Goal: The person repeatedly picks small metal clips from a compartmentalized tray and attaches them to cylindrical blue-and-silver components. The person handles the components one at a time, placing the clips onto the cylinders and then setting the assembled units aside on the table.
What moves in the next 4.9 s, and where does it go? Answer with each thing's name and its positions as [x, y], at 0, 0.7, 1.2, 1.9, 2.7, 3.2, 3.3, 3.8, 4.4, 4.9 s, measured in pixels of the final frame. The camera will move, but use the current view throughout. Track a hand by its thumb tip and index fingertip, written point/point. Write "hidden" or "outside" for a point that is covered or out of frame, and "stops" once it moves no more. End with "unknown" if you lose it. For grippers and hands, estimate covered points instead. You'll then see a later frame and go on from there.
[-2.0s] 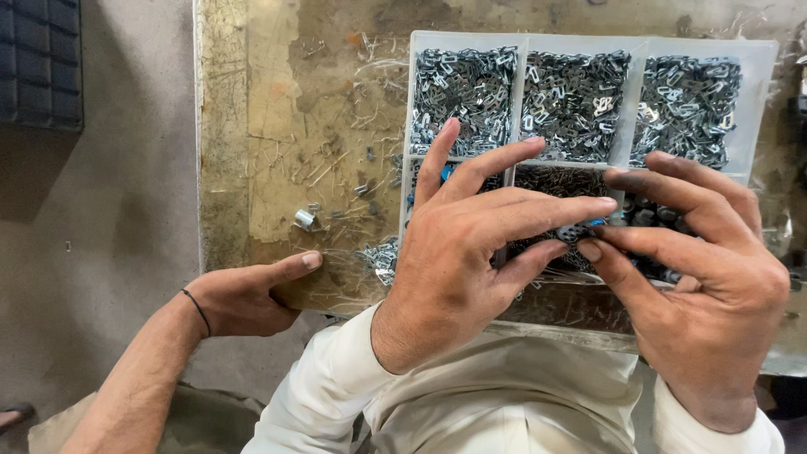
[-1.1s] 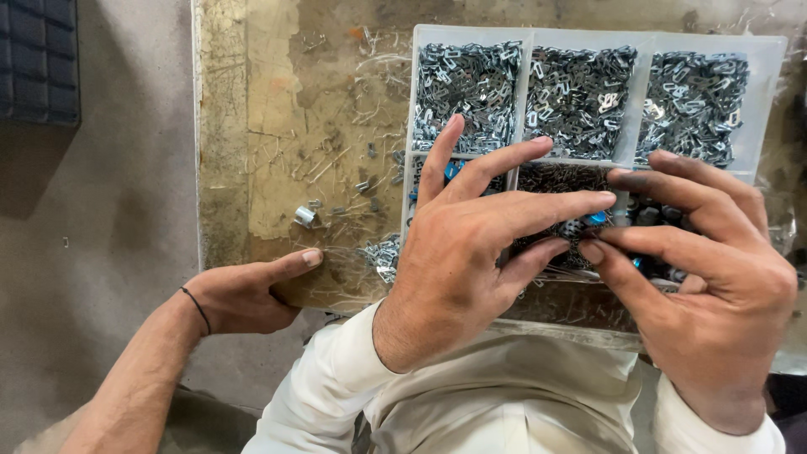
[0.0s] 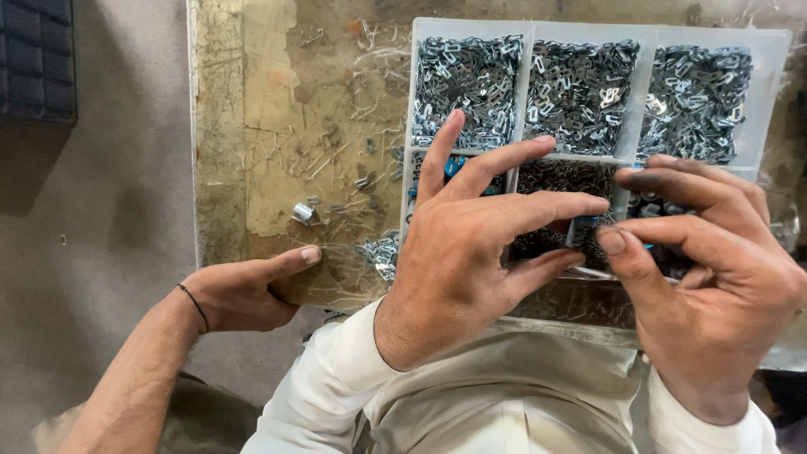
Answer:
grey lock cylinder with blue cap: [589, 232] [578, 217] [577, 223] [582, 226] [584, 221] [564, 221] [543, 283] [534, 376] [532, 381] [520, 376]
left hand: [579, 266]/[601, 202] [574, 245]/[597, 182] [572, 257]/[592, 190] [577, 262]/[590, 195] [573, 255]/[596, 191] [556, 248]/[573, 193] [538, 307]/[543, 254] [536, 407]/[534, 351] [536, 416]/[532, 352] [524, 411]/[519, 346]
right hand: [599, 230]/[616, 226] [593, 237]/[604, 206] [591, 229]/[616, 220] [582, 216]/[612, 224] [592, 216]/[620, 225] [710, 260]/[712, 244] [749, 277]/[768, 249] [582, 220]/[591, 211] [587, 217]/[604, 202] [612, 225]/[652, 221]

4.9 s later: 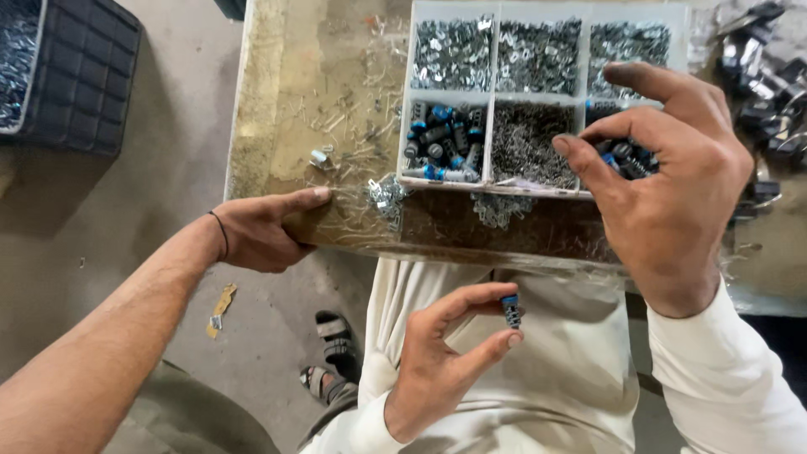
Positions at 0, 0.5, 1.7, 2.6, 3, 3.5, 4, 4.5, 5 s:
grey lock cylinder with blue cap: [512, 311] [519, 314] [534, 315] [536, 322] [534, 321] [517, 303] [419, 272] stops
black-headed keys on a ring: [758, 198] [758, 198] [758, 198] outside [664, 175] [636, 183] stops
left hand: [517, 341]/[510, 286] [523, 342]/[517, 290] [535, 341]/[532, 296] [535, 348]/[534, 304] [535, 348]/[532, 301] [524, 326]/[518, 280] [429, 294]/[415, 253] [422, 294]/[411, 254] [429, 297]/[418, 256]
right hand: [569, 146]/[597, 141] [533, 316]/[542, 306] [766, 247]/outside [781, 225]/[792, 235] [619, 183]/[644, 160] [622, 270]/[632, 244] [446, 239]/[418, 194] [447, 243]/[426, 207] [458, 269]/[450, 245]

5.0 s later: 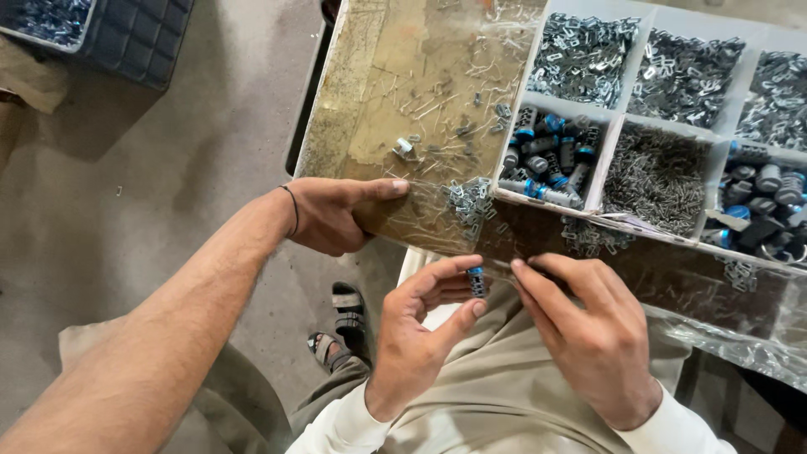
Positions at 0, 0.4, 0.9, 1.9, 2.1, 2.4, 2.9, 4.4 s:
grey lock cylinder with blue cap: [477, 281] [522, 306] [524, 307] [540, 308] [550, 314] [557, 322] [548, 316] [571, 330]
left hand: [486, 307]/[478, 260] [524, 333]/[525, 280] [523, 335]/[524, 282] [547, 336]/[540, 283] [550, 342]/[549, 287] [558, 348]/[561, 292] [553, 344]/[549, 290] [572, 358]/[572, 306]
right hand: [524, 283]/[524, 257] [538, 309]/[546, 293] [546, 310]/[549, 285] [564, 316]/[578, 298] [568, 324]/[579, 302] [570, 334]/[582, 318] [609, 294]/[616, 267] [707, 334]/[719, 312]

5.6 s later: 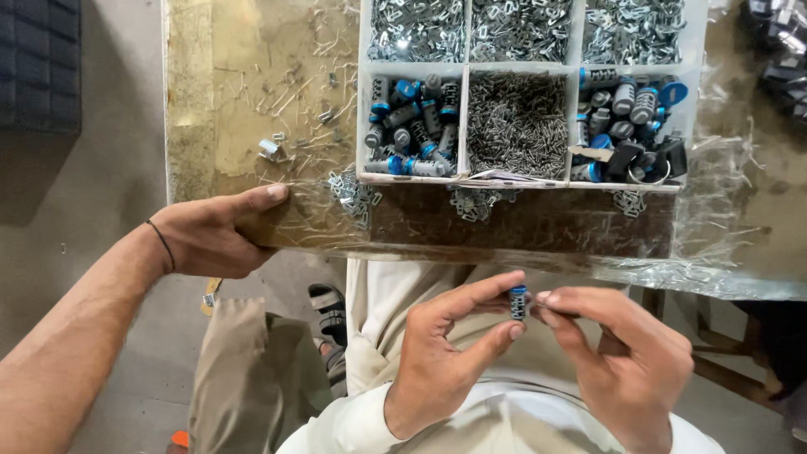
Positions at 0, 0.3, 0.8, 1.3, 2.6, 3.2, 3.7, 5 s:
grey lock cylinder with blue cap: [518, 303] [513, 303] [430, 280] [418, 276] [465, 290] [464, 287] [483, 296] [496, 312]
left hand: [520, 334]/[516, 275] [516, 331]/[513, 274] [436, 305]/[426, 254] [424, 300]/[413, 251] [472, 319]/[465, 263] [471, 315]/[463, 261] [488, 324]/[483, 267] [484, 316]/[495, 295]
right hand: [549, 310]/[556, 291] [530, 313]/[533, 292] [447, 276]/[433, 239] [434, 275]/[430, 257] [502, 262]/[499, 240] [506, 272]/[508, 251] [504, 313]/[508, 296] [633, 170]/[658, 146]

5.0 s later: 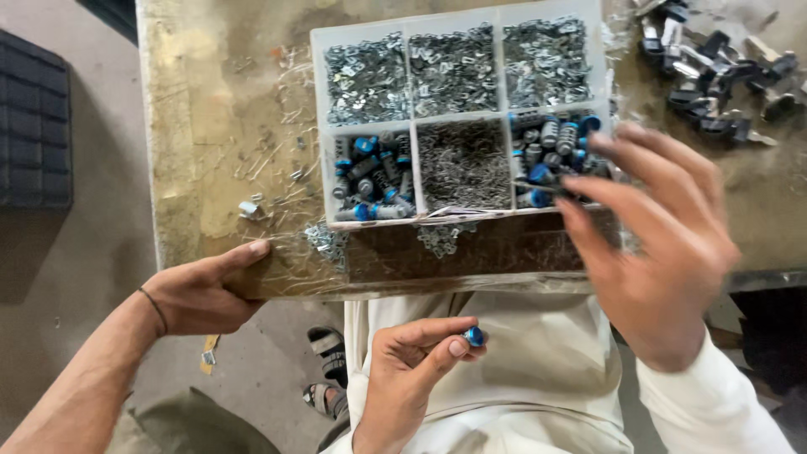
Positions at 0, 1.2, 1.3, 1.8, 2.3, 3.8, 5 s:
grey lock cylinder with blue cap: [474, 338] [474, 381] hidden hidden hidden hidden hidden
black-headed keys on a ring: [574, 192] [523, 379] hidden hidden hidden hidden hidden
grey lock cylinder with blue cap: hidden hidden hidden hidden [454, 301] [473, 164] [477, 170]
left hand: [463, 343]/[472, 321] [395, 315]/[404, 287] [400, 318]/[407, 290] [421, 313]/[429, 283] [440, 316]/[437, 280] [475, 194]/[474, 133] [477, 204]/[483, 139]
right hand: [571, 202]/[587, 181] [508, 368]/[493, 350] [583, 257]/[576, 229] [369, 197]/[377, 182] [468, 312]/[470, 282] [498, 191]/[497, 161] [498, 185]/[499, 153]

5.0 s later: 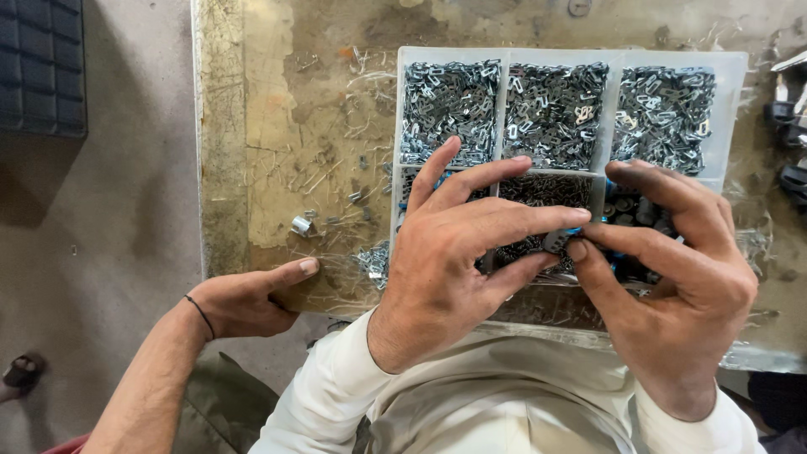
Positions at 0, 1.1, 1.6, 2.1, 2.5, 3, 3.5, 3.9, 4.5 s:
left hand: [550, 270]/[581, 212] [557, 269]/[577, 208] [554, 264]/[572, 200] [555, 269]/[569, 203] [551, 258]/[567, 191] [549, 263]/[568, 204] [548, 264]/[565, 202] [549, 260]/[571, 204] [549, 267]/[570, 211]
right hand: [576, 248]/[589, 218] [574, 245]/[588, 214] [583, 248]/[588, 227] [576, 250]/[589, 225] [575, 247]/[585, 223] [577, 251]/[592, 228] [577, 255]/[594, 231] [570, 251]/[583, 230] [587, 236]/[597, 222]

